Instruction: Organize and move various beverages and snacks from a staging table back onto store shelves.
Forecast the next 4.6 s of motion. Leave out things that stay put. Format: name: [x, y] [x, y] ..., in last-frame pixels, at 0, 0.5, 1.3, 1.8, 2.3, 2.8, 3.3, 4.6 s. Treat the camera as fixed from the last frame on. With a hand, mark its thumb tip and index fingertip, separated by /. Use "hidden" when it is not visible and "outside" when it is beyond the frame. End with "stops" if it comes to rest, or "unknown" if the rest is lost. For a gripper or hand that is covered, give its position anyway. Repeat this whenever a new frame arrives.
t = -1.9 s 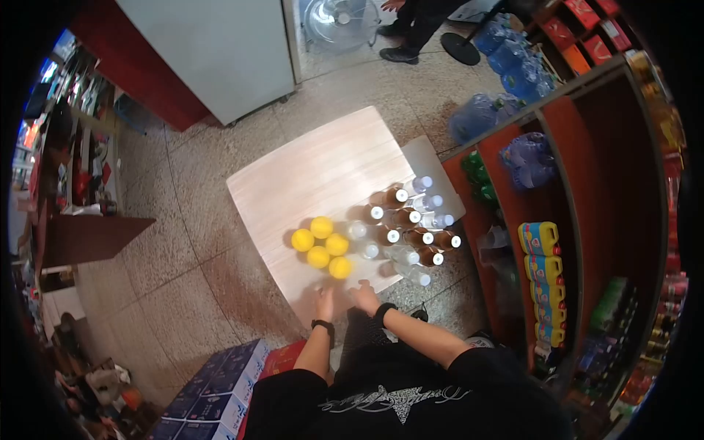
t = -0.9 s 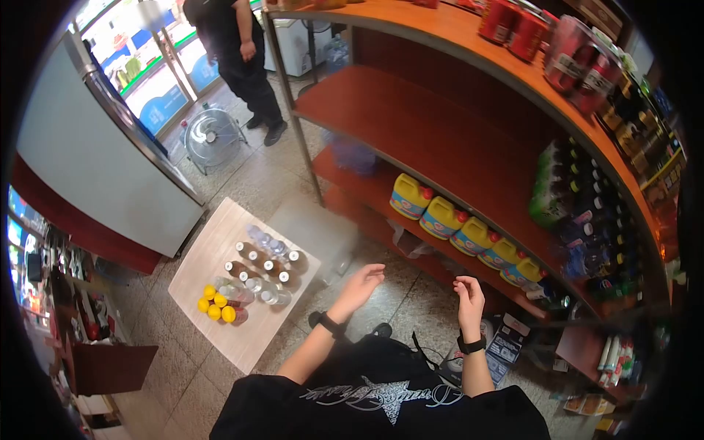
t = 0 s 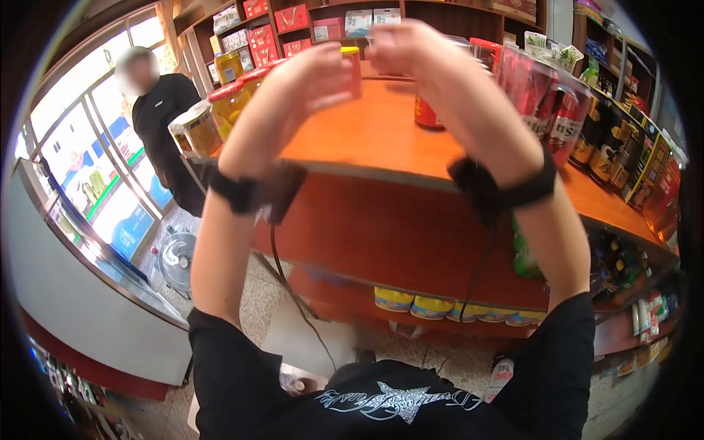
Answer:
red canister with yellow lid: [348, 73] [348, 73] [349, 70] [482, 276] [395, 437] outside outside outside
left hand: [327, 52]/[343, 45] [343, 40]/[341, 48] [343, 18]/[359, 35] [508, 272]/[443, 215] outside outside outside outside
right hand: [385, 39]/[372, 30] [324, 21]/[339, 30] [346, 10]/[334, 43] [544, 278]/[494, 245] outside/[407, 416] outside outside outside/[270, 435]

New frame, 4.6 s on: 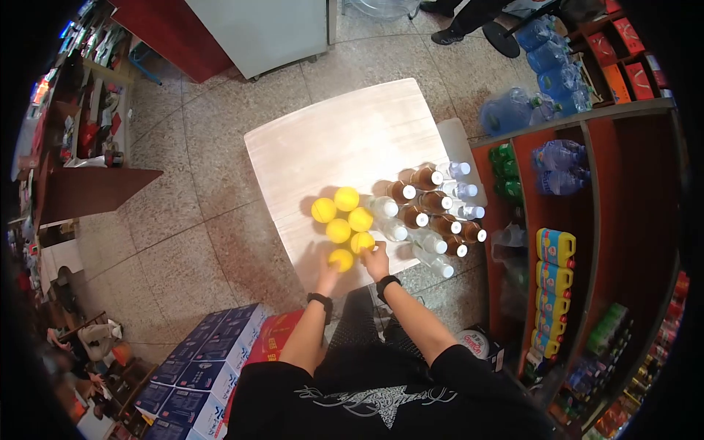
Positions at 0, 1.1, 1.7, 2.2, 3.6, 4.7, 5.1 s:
left hand: [339, 257]/[322, 246] [332, 239]/[325, 233] [336, 260]/[334, 264] [424, 300]/[418, 285] unknown
right hand: [361, 246]/[372, 242] [359, 238]/[366, 216] [380, 276]/[376, 267] [530, 353]/[535, 347] unknown

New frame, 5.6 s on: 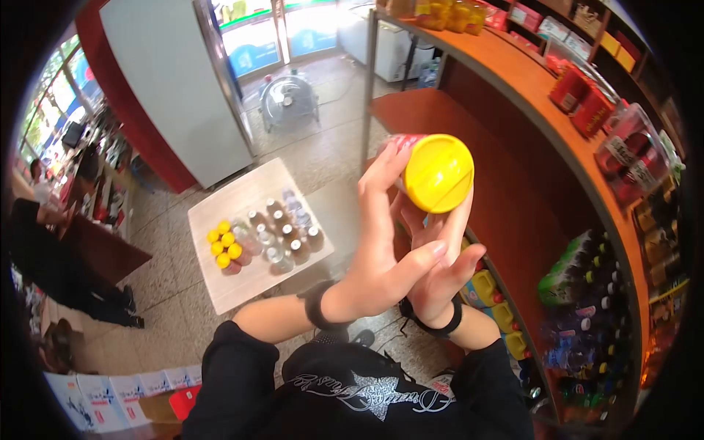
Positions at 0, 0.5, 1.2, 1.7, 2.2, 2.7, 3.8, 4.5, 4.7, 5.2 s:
red canister with yellow lid: [431, 169] [264, 254] [218, 289] [211, 271] [203, 244] stops
left hand: [434, 247]/[394, 147] [258, 262]/[251, 244] [212, 284]/[216, 286] [211, 276]/[211, 274] [218, 274]/[219, 274] [224, 316]/[226, 320] [451, 242]/[464, 232] [583, 52]/[582, 61] [590, 62]/[586, 72] [600, 64]/[599, 82]
right hand: [495, 249]/[460, 160] [258, 267]/[278, 240] [215, 277]/[221, 280] [205, 265]/[217, 264] [206, 263]/[210, 269] [243, 280]/[249, 285] [470, 275]/[490, 259] [602, 60]/[595, 86] [595, 51]/[590, 83] [594, 59]/[580, 70]

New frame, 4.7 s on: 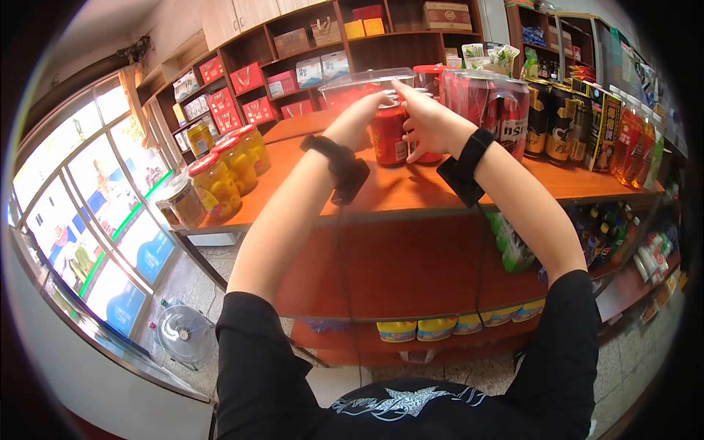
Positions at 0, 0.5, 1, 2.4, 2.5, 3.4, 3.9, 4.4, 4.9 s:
red drink can: [389, 134] [398, 142] [519, 190] outside outside outside stops
left hand: [397, 93]/[392, 102] [416, 90]/[423, 107] [605, 217]/[494, 179] outside outside outside outside outside outside
right hand: [393, 75]/[402, 107] [405, 90]/[392, 112] [591, 200]/[523, 177] unknown

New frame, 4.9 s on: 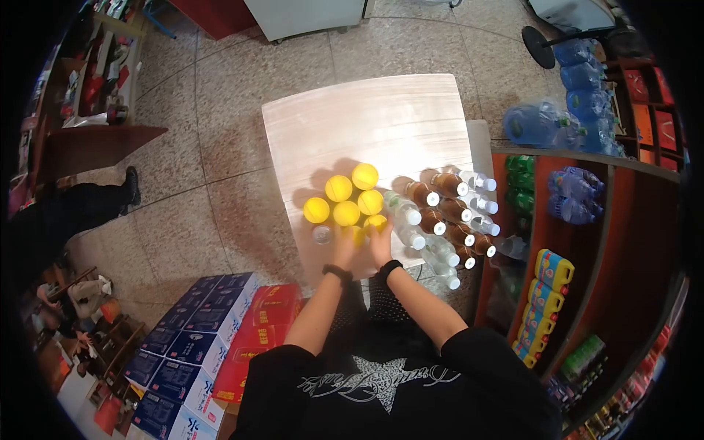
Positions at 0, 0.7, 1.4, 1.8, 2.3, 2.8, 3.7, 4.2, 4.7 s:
red canister with yellow lid: [339, 188] [337, 177] [328, 151] [323, 133] [321, 116] [330, 101] stops
red canister with yellow lid: [364, 176] [364, 158] [361, 135] [359, 117] [358, 100] [355, 88] stops
red canister with yellow lid: [345, 213] [346, 203] [342, 173] [343, 152] [344, 130] [340, 124] stops
red canister with yellow lid: [371, 202] [369, 186] [371, 159] [370, 141] [370, 124] [364, 116] [366, 110] stops
red canister with yellow lid: [375, 225] [372, 211] [375, 186] [370, 168] [364, 151] [366, 153] [369, 135] stops
red canister with yellow lid: [351, 235] [351, 226] [350, 199] [345, 178] [340, 156] [345, 150] stops
red canister with yellow lid: [317, 210] [317, 210] [317, 210] [317, 210] [317, 210] [317, 210] [317, 211] [318, 211] [378, 161]
red drink can: [322, 234] [322, 234] [322, 234] [322, 234] [322, 234] [322, 234] [322, 234] [322, 234] [322, 212]
left hand: [352, 226]/[343, 211] [355, 223]/[344, 211] [350, 197]/[349, 189] [342, 173]/[340, 167] [333, 132]/[314, 136] [330, 106]/[318, 99] [320, 128]/[333, 138] [304, 181]/[318, 185] [326, 175]/[328, 172]
right hand: [371, 221]/[389, 209] [371, 210]/[376, 204] [374, 184]/[370, 182] [369, 165]/[367, 168] [367, 139]/[389, 134] [365, 120]/[379, 98] [371, 126]/[376, 140] [337, 179]/[328, 193] [393, 164]/[379, 160]

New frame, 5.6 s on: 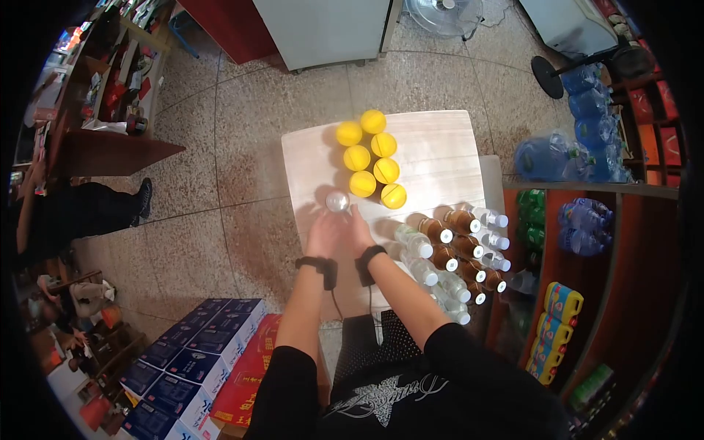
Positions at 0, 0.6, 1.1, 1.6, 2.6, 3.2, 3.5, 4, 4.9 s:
red drink can: hidden hidden hidden hidden hidden hidden hidden [583, 436] [387, 327]
left hand: [322, 210]/[330, 207] [303, 300]/[306, 290] [420, 336]/[427, 318] [535, 389]/[536, 377] unknown
right hand: [355, 203]/[337, 207] [447, 297]/[417, 284] [531, 412]/[533, 385] outside/[541, 424] unknown

